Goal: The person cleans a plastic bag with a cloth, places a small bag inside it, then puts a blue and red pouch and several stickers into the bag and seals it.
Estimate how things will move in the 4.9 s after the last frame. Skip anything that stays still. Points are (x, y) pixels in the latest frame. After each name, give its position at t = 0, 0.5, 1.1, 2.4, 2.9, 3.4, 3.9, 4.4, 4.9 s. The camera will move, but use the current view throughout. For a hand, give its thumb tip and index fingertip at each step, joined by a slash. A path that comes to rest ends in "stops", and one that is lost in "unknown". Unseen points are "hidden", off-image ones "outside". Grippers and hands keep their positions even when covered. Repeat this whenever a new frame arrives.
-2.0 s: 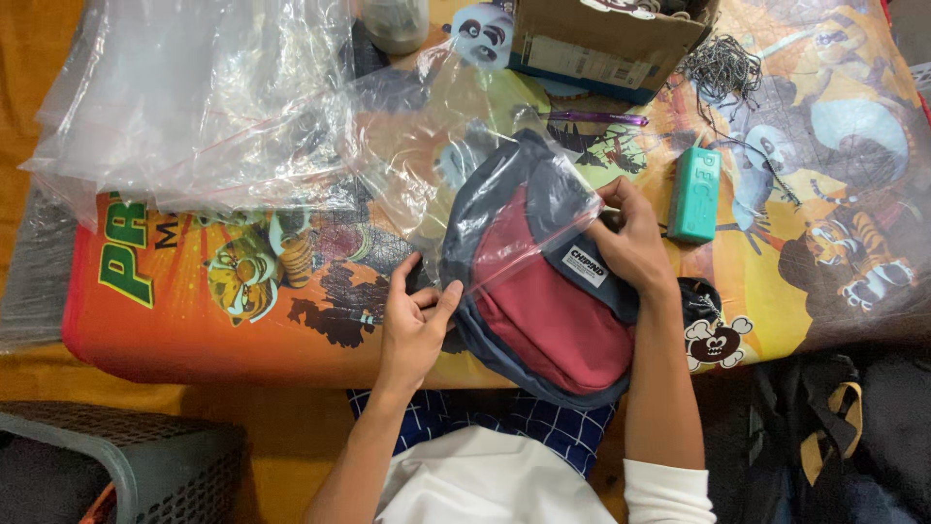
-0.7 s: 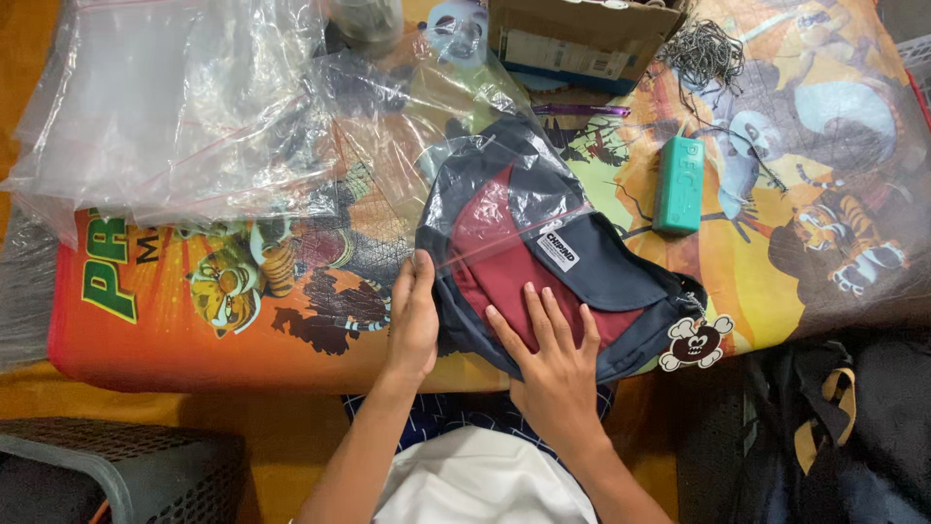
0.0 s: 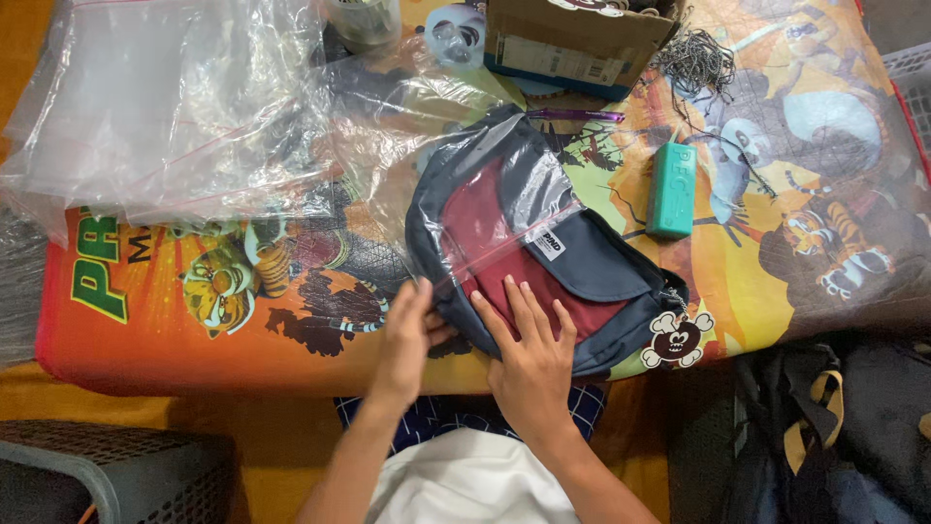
navy and red pouch: (531, 247) (524, 253) (518, 253) (497, 253) (481, 241) (457, 219) (475, 217) (459, 213) (474, 218)
clear plastic zip bag: (451, 172) (448, 166) (432, 176) (455, 149) (452, 153) (424, 136) (443, 147) (435, 145) (447, 161)
left hand: (426, 281)/(444, 290) (466, 257)/(448, 252) (463, 316)/(374, 250) (433, 255)/(363, 220) (430, 222)/(419, 244) (398, 205)/(386, 216) (428, 222)/(411, 235) (414, 234)/(406, 253) (439, 292)/(358, 220)
right hand: (510, 351)/(476, 295) (505, 355)/(466, 306) (508, 365)/(516, 290) (555, 250)/(563, 239) (541, 234)/(570, 243) (526, 248)/(531, 186) (517, 239)/(553, 160) (528, 257)/(535, 196) (546, 230)/(565, 230)

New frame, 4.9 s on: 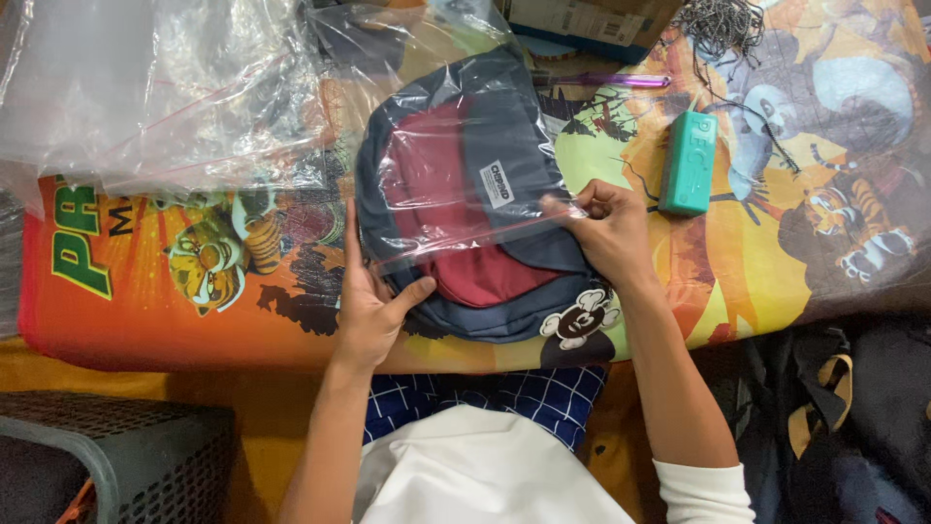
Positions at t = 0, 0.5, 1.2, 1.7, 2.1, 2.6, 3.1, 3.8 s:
navy and red pouch: (473, 196) (457, 192) (445, 169) (432, 167) (432, 172) (430, 162) (424, 156) (419, 142)
clear plastic zip bag: (444, 134) (439, 135) (433, 144) (424, 134) stops
left hand: (435, 276)/(348, 198) (380, 248)/(348, 213) (410, 298)/(364, 228) (373, 265)/(374, 241) (359, 278)/(338, 226) (439, 315)/(358, 215) (367, 263)/(356, 227) (434, 299)/(372, 210)
right hand: (549, 209)/(569, 209) (541, 289)/(554, 179) (549, 226)/(570, 178) (528, 231)/(548, 221) (516, 320)/(522, 205) (529, 284)/(548, 196) (533, 282)/(543, 210) (529, 226)/(546, 212)

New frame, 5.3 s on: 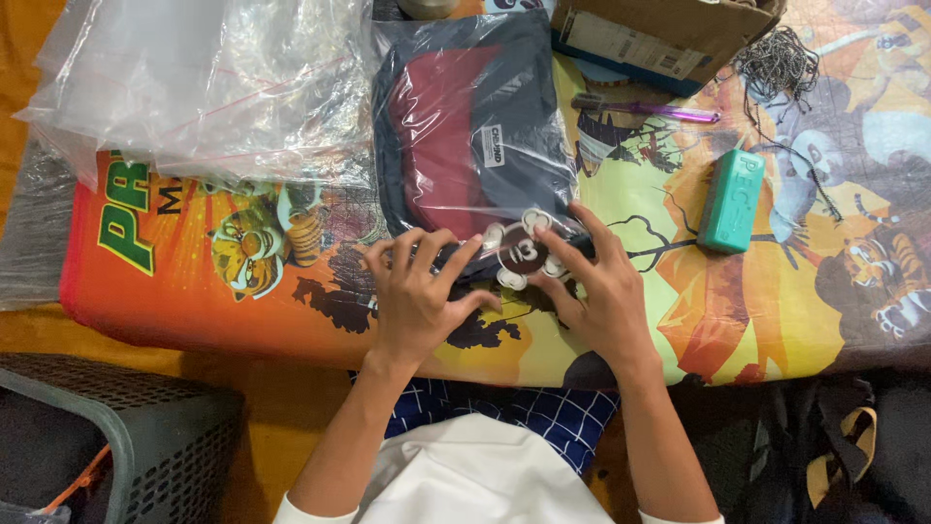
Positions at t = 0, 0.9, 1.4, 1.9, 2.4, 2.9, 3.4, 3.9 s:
left hand: (500, 295)/(478, 244) (452, 246)/(454, 245) (469, 259)/(463, 255) (460, 246)/(447, 263) (518, 242)/(523, 209) (537, 227)/(534, 228) (543, 221)/(531, 230) (476, 245)/(495, 218)
right hand: (531, 274)/(536, 229) (521, 253)/(561, 191) (547, 212)/(558, 200) (535, 237)/(546, 225) (536, 235)/(571, 220) (568, 240)/(578, 229) (582, 247)/(601, 233) (581, 250)/(589, 220)

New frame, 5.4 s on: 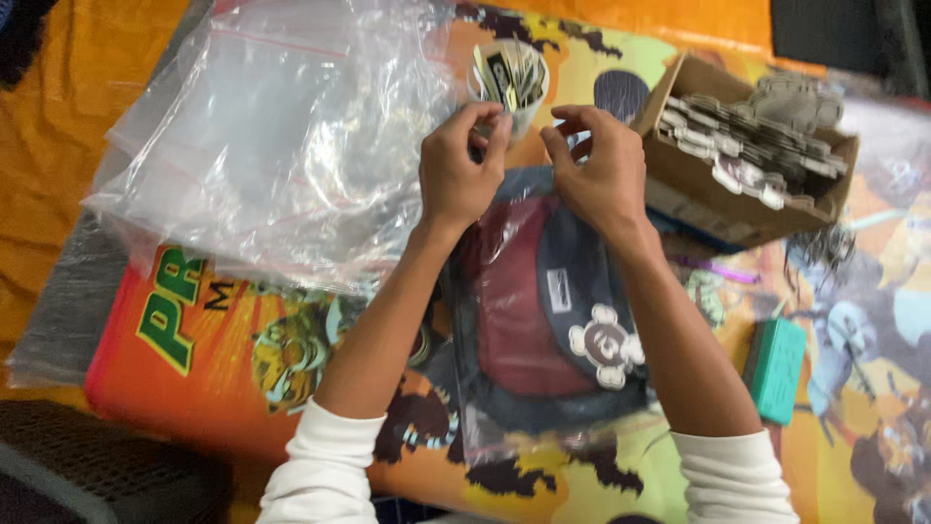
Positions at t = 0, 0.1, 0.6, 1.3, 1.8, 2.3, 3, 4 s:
navy and red pouch: (541, 303) (541, 303) (541, 303) (541, 303) (544, 296) (548, 316) (554, 306) (567, 326)
clear plastic zip bag: (541, 311) (541, 311) (541, 311) (541, 311) (540, 299) (540, 297) (545, 287) (550, 292)
black and white logo sticker: hidden hidden (516, 71) (639, 231) (638, 477) (542, 415) (554, 375) (558, 329)
left hand: (507, 119)/(504, 115) (511, 84)/(509, 77) (532, 104)/(507, 81) (646, 245)/(630, 239) (544, 478)/(543, 433) (534, 461)/(536, 469) (533, 482)/(494, 421) (541, 468)/(536, 459)
right hand: (547, 130)/(554, 118) (551, 90)/(555, 79) (514, 34)/(523, 40) (664, 193)/(658, 202) (642, 453)/(644, 464) (548, 456)/(551, 396) (512, 398)/(554, 377) (671, 445)/(701, 422)

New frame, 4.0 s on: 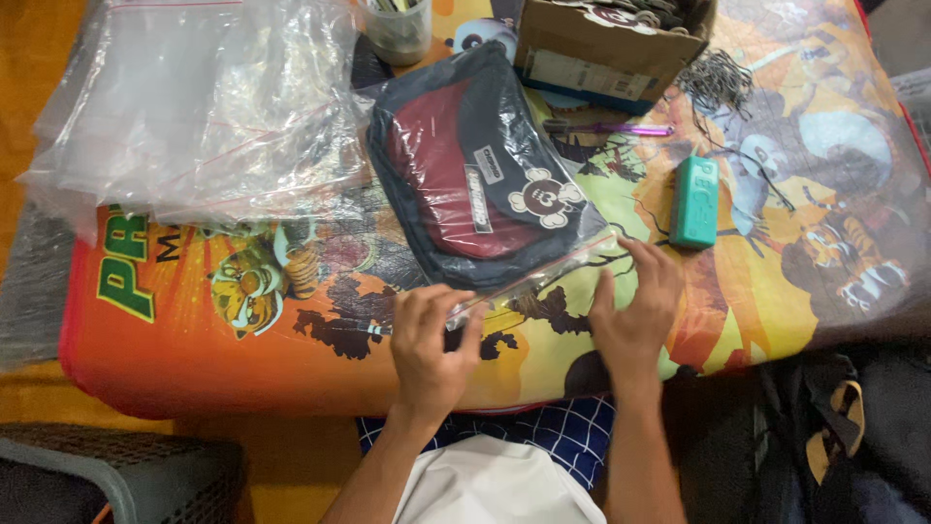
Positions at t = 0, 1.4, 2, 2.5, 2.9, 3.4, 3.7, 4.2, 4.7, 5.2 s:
clear plastic zip bag: (477, 178) (459, 167) stops
left hand: (483, 308)/(473, 295) (563, 261)/(566, 239) (523, 244)/(537, 231) (524, 228)/(527, 244) (568, 264)/(568, 242) (555, 247)/(567, 239) (545, 244)/(571, 234) (545, 243)/(570, 225) (561, 250)/(575, 238) (568, 249)/(571, 247)
right hand: (607, 276)/(622, 240) (603, 243)/(587, 244) (609, 235)/(592, 242) (607, 239)/(595, 242) (598, 240)/(590, 244) (601, 239)/(590, 242) (605, 237)/(593, 240) (598, 234)/(597, 235) (610, 232)/(599, 239) (604, 235)/(593, 243)

